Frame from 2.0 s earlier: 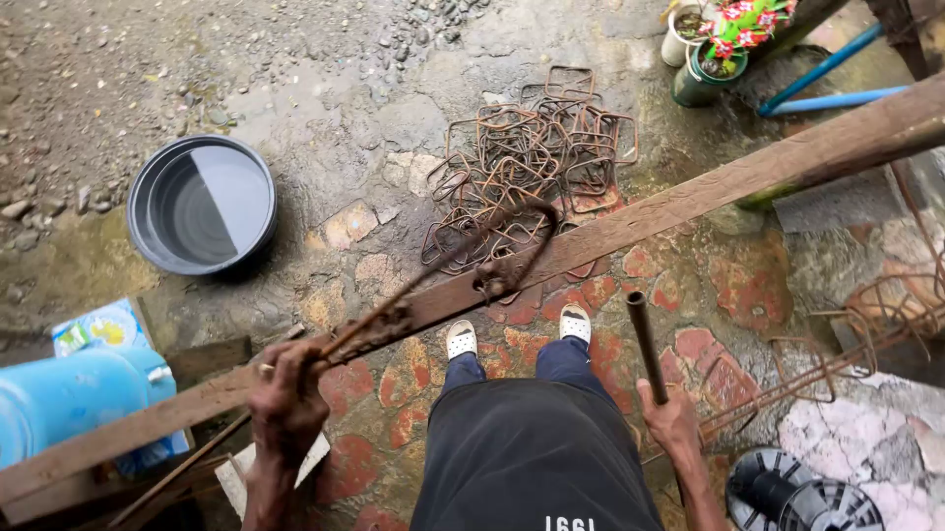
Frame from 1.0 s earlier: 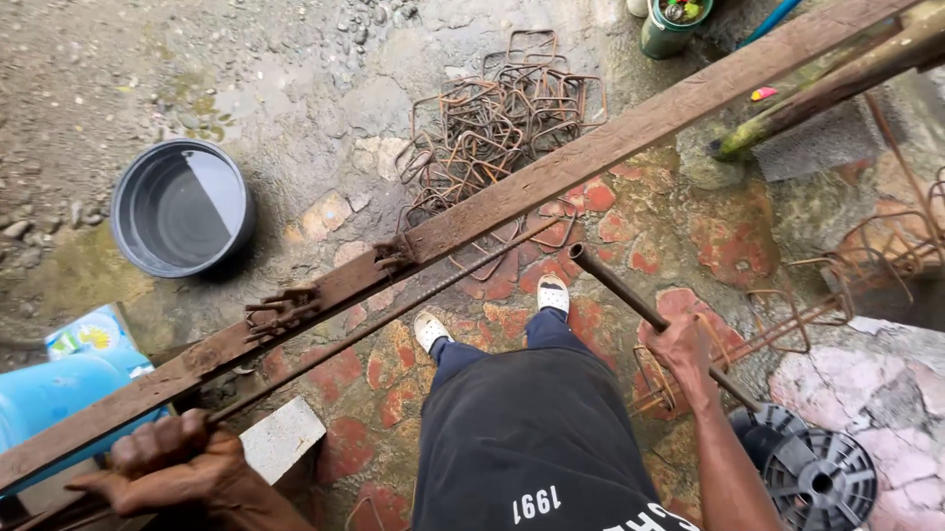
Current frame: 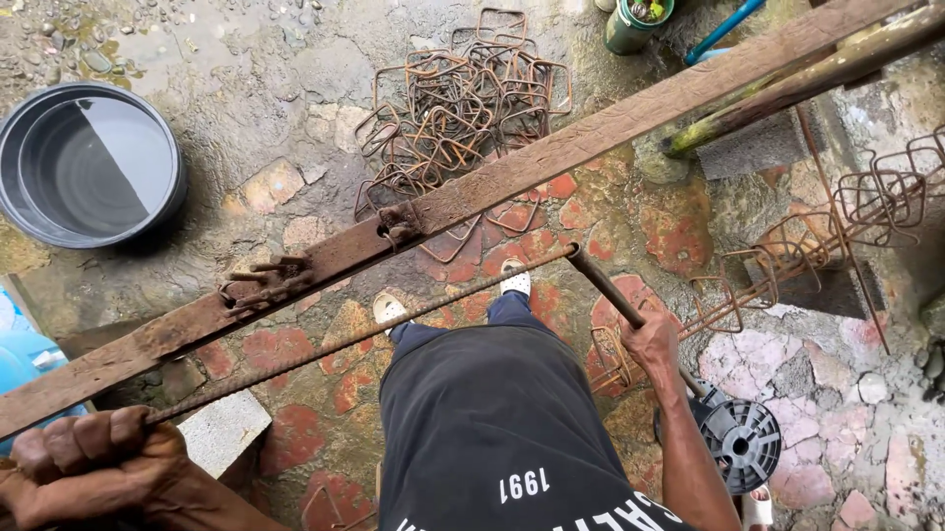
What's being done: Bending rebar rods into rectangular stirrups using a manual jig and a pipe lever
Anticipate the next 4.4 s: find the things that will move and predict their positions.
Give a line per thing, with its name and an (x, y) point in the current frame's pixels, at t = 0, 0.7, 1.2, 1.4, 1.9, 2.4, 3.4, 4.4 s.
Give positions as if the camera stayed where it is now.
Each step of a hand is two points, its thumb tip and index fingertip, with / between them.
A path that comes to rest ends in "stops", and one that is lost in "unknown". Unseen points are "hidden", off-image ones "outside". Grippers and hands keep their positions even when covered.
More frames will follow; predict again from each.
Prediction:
metal pipe lever: (636, 322) (653, 279) (584, 296) (589, 290) (635, 200) (624, 138) (569, 141) (573, 144)
rusty rebar rod with hooked end: (303, 361) (226, 371) (178, 428) (183, 444) (378, 266) (385, 228) (360, 234) (365, 237)
left hand: outside/(54, 474) (42, 423)/(123, 369) outside outside (288, 329)/(303, 330) (316, 299)/(332, 295) (333, 284)/(351, 282) (315, 332)/(317, 346)
right hand: (622, 310)/(638, 337) (618, 270)/(642, 292) (538, 289)/(574, 307) (536, 289)/(575, 302) (594, 189)/(639, 203) (620, 140)/(634, 131) (508, 173)/(510, 125) (508, 335)/(513, 308)

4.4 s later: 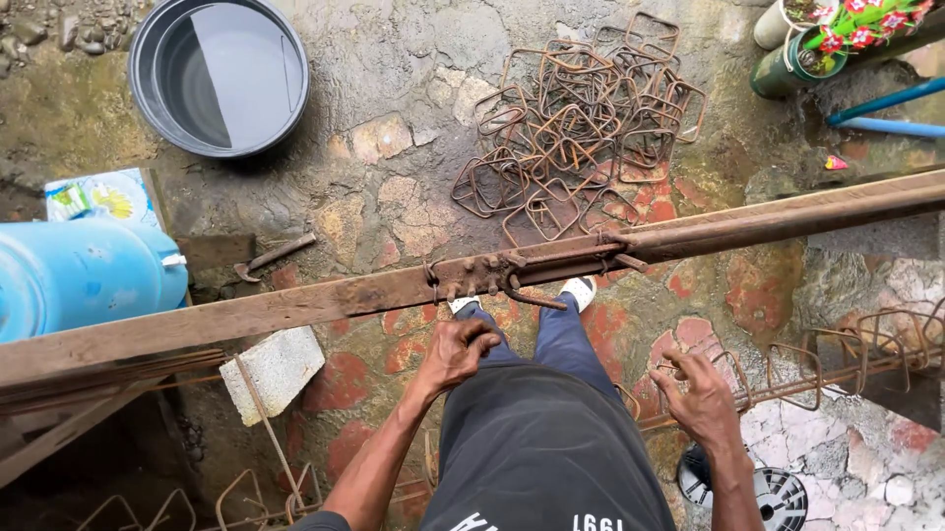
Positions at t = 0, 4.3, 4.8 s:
metal pipe lever: (797, 217) (779, 196) (808, 227)
left hand: (497, 334)/(492, 345) (508, 306)/(508, 261) (516, 302)/(499, 285)
right hand: (657, 378)/(665, 353) outside unknown

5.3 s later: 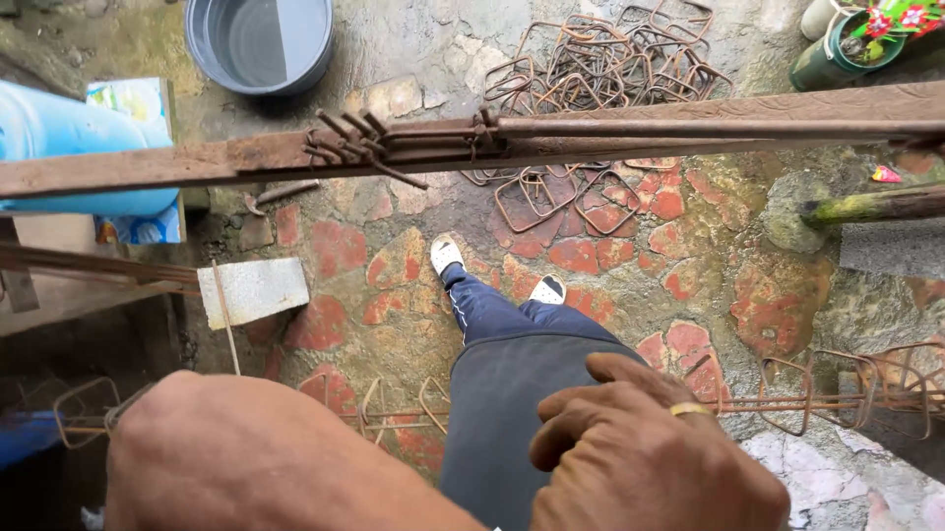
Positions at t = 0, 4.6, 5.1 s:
rusty rebar rod with hooked end: (439, 133) (468, 108) hidden
left hand: (691, 402)/(671, 375) (431, 138)/(411, 125) (436, 97)/(453, 110)

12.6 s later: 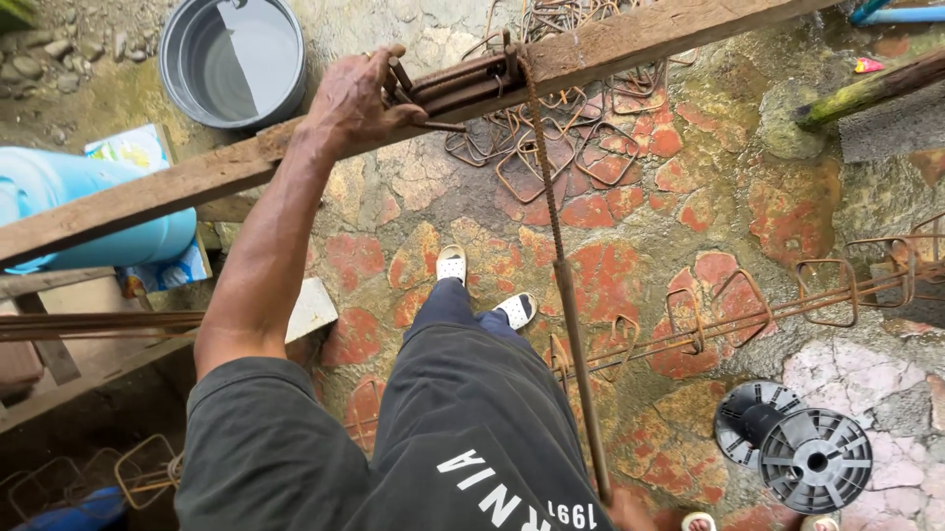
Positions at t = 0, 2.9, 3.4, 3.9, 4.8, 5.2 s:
metal pipe lever: (585, 389) hidden (557, 46) stops
rusty rebar rod with hooked end: (529, 81) (383, 57) (402, 65) (403, 80) (398, 92) (398, 92)
left hand: (424, 118)/(401, 51) (394, 145)/(408, 124) (410, 142)/(423, 127) (398, 155)/(429, 144) (381, 306)/(369, 320) (374, 340)/(370, 349)

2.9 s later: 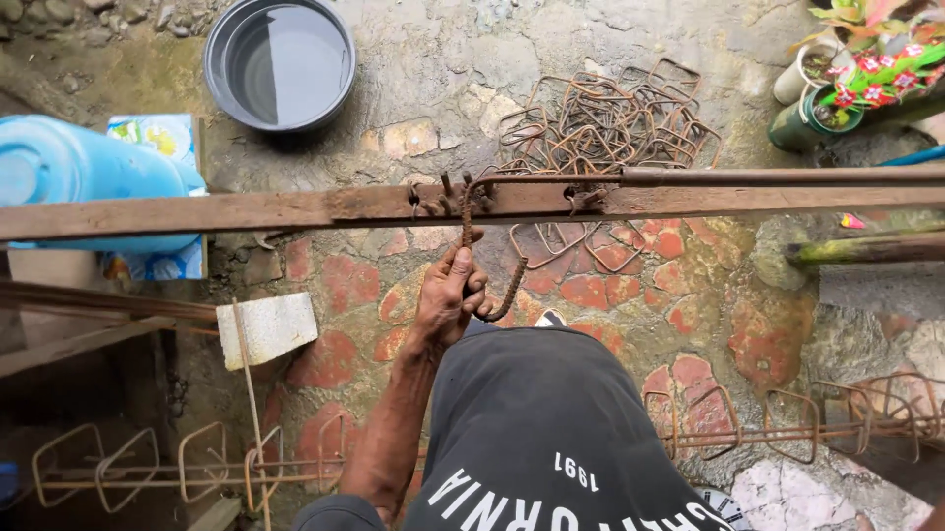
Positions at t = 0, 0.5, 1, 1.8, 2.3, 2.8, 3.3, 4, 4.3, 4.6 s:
rusty rebar rod with hooked end: (484, 180) (491, 180) (486, 190) (479, 199) stops
left hand: (466, 249)/(481, 231) (475, 241)/(488, 228) (459, 248)/(488, 242) (383, 358)/(367, 368) (370, 393)/(363, 400) (385, 384)/(381, 384) (387, 331)/(387, 347) (313, 215)/(342, 211) (347, 245)/(354, 250) (344, 222)/(369, 220)

